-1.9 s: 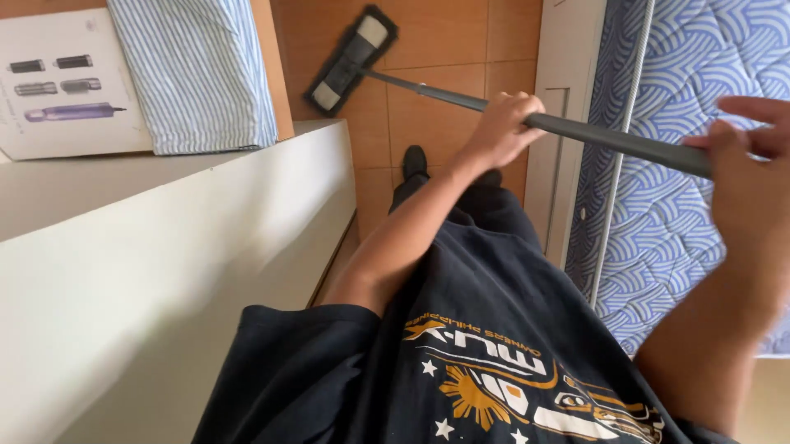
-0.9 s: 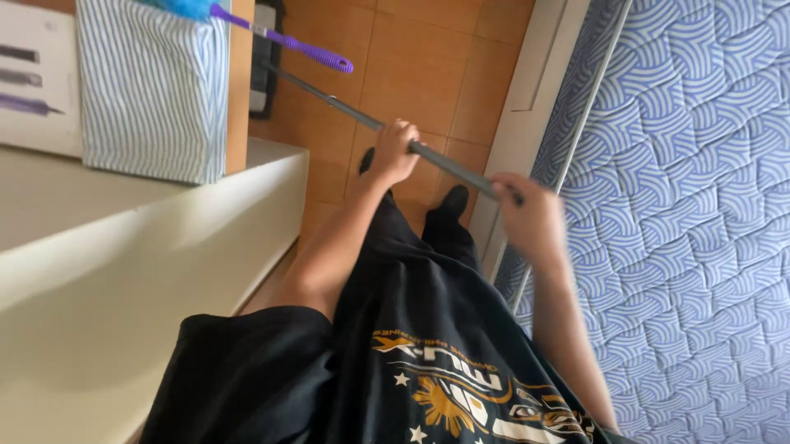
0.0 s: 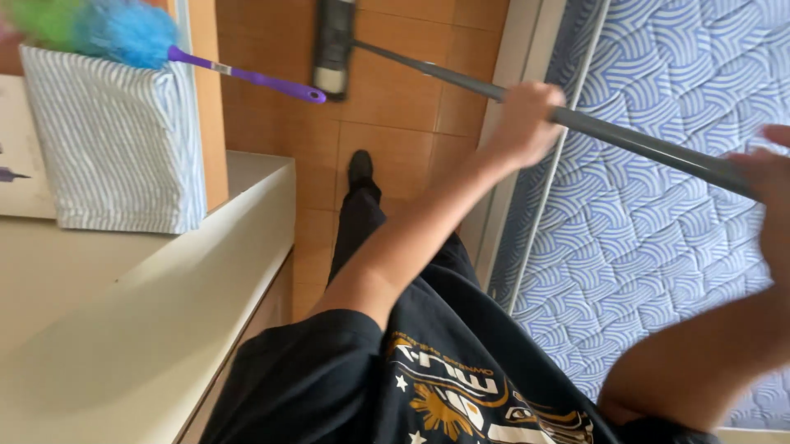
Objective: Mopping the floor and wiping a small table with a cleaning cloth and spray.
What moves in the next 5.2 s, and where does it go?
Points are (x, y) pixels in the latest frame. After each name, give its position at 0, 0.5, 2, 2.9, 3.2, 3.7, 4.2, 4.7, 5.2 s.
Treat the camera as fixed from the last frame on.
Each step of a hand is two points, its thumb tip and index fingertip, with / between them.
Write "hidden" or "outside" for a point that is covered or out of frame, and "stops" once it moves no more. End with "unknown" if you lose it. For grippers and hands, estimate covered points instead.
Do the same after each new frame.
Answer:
grey flat mop: (481, 88) (406, 72) (499, 172) (344, 204) (499, 237) (538, 346) (511, 363) (419, 394) (402, 375)
left hand: (572, 112)/(550, 122) (473, 88)/(463, 100) (566, 213)/(571, 185) (416, 229)/(395, 204) (564, 308)/(571, 279) (605, 379)/(585, 367) (540, 369)/(527, 359) (440, 387)/(435, 384) (416, 381)/(414, 378)
right hand: (677, 141)/(677, 128) (591, 115)/(590, 107) (740, 241)/(734, 227) (488, 266)/(487, 253) unknown

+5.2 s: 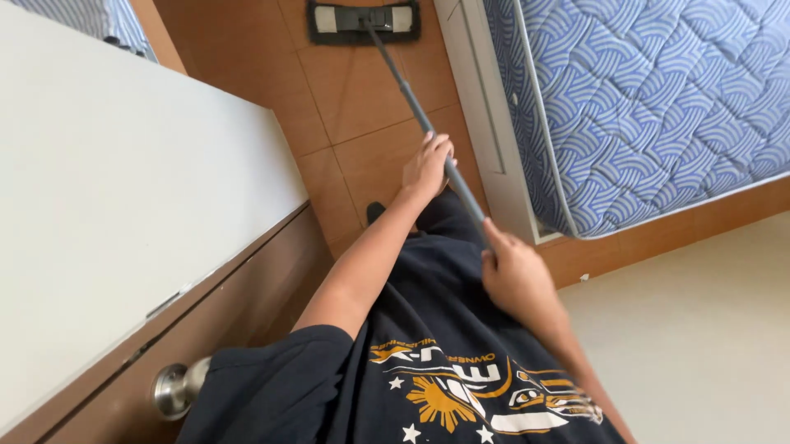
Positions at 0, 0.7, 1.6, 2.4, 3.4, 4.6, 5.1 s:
grey flat mop: (416, 109) outside (344, 7) (477, 240) (479, 183) (418, 123) (398, 165)
left hand: (452, 159)/(448, 157) (435, 36)/outside (367, 59)/(383, 47) (544, 380)/(541, 368) (516, 296)/(532, 296) (441, 199)/(461, 173) (419, 221)/(439, 193)
right hand: (487, 252)/(489, 220) (476, 31)/(470, 18) (393, 82)/(393, 59) (576, 403)/(568, 379) (547, 335)/(547, 310) (471, 239)/(475, 213) (465, 285)/(465, 259)

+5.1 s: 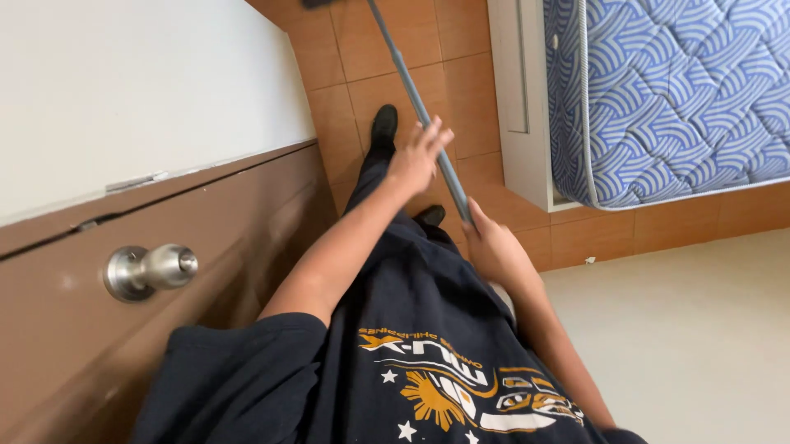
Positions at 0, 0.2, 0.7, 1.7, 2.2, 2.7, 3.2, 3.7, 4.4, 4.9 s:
grey flat mop: (410, 86) (379, 26) (427, 148) (473, 209) (545, 41) outside outside outside outside outside
left hand: (426, 161)/(453, 130) (394, 100)/(404, 61) (445, 212)/(467, 181) (506, 255)/(520, 232) (543, 63)/(540, 55) outside outside outside outside outside
right hand: (466, 225)/(470, 199) (414, 120)/(423, 103) (496, 270)/(500, 244) (574, 347)/(574, 309) outside outside outside unknown

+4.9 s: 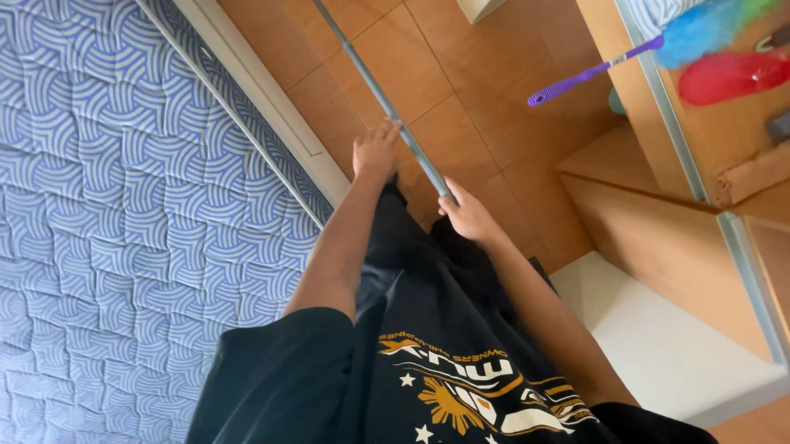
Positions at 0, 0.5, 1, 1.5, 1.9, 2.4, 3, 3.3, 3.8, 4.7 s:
grey flat mop: (373, 86) (487, 198) (434, 155) (399, 161) (348, 95) (508, 167) (445, 44) (466, 26) (437, 72) outside
red spray bottle with white nozzle: (734, 78) (734, 78) (734, 78) (734, 78) (734, 78) (734, 78) (734, 78) (734, 78) (749, 61) outside
left hand: (387, 156)/(398, 119) (566, 253)/(568, 231) (504, 215)/(505, 197) (447, 224)/(447, 217) (367, 143)/(359, 97) (546, 273)/(564, 221) (465, 146)/(471, 109) (492, 117)/(483, 107) (433, 149)/(427, 147) outside
right hand: (440, 198)/(440, 179) (685, 330)/(676, 302) (646, 324)/(634, 287) (506, 309)/(507, 277) (388, 168)/(396, 148) (630, 322)/(621, 298) (488, 157)/(479, 148) (726, 96)/outside outside outside

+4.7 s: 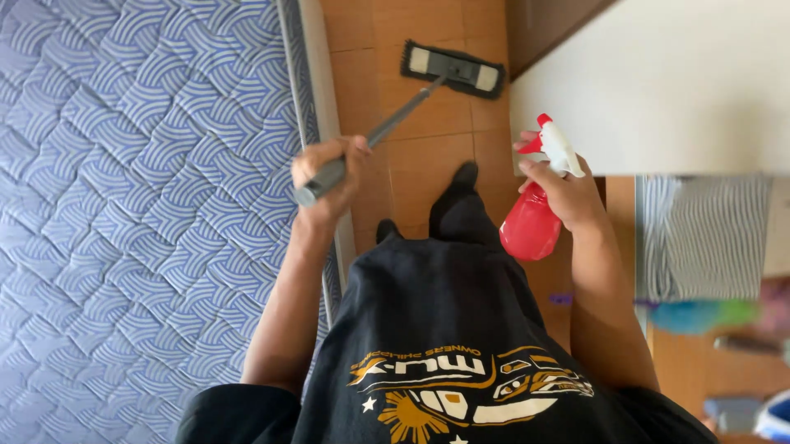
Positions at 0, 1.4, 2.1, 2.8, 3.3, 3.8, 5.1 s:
grey flat mop: (401, 113) (393, 32) (379, 66) (373, 69) (390, 81) (430, 177) (460, 165)
red spray bottle with white nozzle: (538, 203) (498, 136) (513, 120) (494, 153) (433, 227) (477, 324) (503, 341)
left hand: (359, 137)/(362, 152) (409, 107)/(399, 113) (393, 176)/(383, 175) (405, 182)/(383, 180) (435, 136)/(423, 128) (466, 230)/(457, 222) (477, 222)/(478, 214)
right hand: (532, 164)/(535, 124) (478, 105)/(468, 85) (500, 66)/(498, 54) (481, 100)/(480, 90) (408, 202)/(433, 176) (477, 320)/(489, 305) (521, 333)/(535, 313)

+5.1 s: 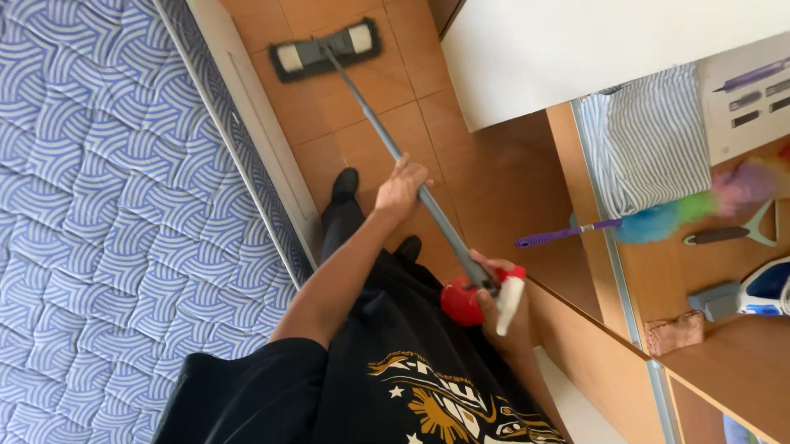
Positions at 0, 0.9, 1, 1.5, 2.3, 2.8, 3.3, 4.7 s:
grey flat mop: (385, 136) (338, 39) (365, 88) (485, 300) (396, 87) outside (427, 106) (535, 320)
red spray bottle with white nozzle: (476, 300) (402, 159) (441, 225) outside (435, 222) (404, 70) (482, 279) (722, 338)
left hand: (425, 188)/(424, 180) (356, 93)/(358, 76) (381, 147)/(390, 130) (510, 387)/(521, 378) (393, 153)/(406, 125) (373, 43)/(386, 14) (444, 224)/(456, 208) (565, 358)/(555, 355)
right hand: (481, 290)/(493, 266) (380, 137)/(390, 124) (417, 203)/(424, 189) outside (412, 193)/(424, 176) (380, 34)/(399, 9) (456, 235)/(474, 221) (578, 426)/(596, 363)

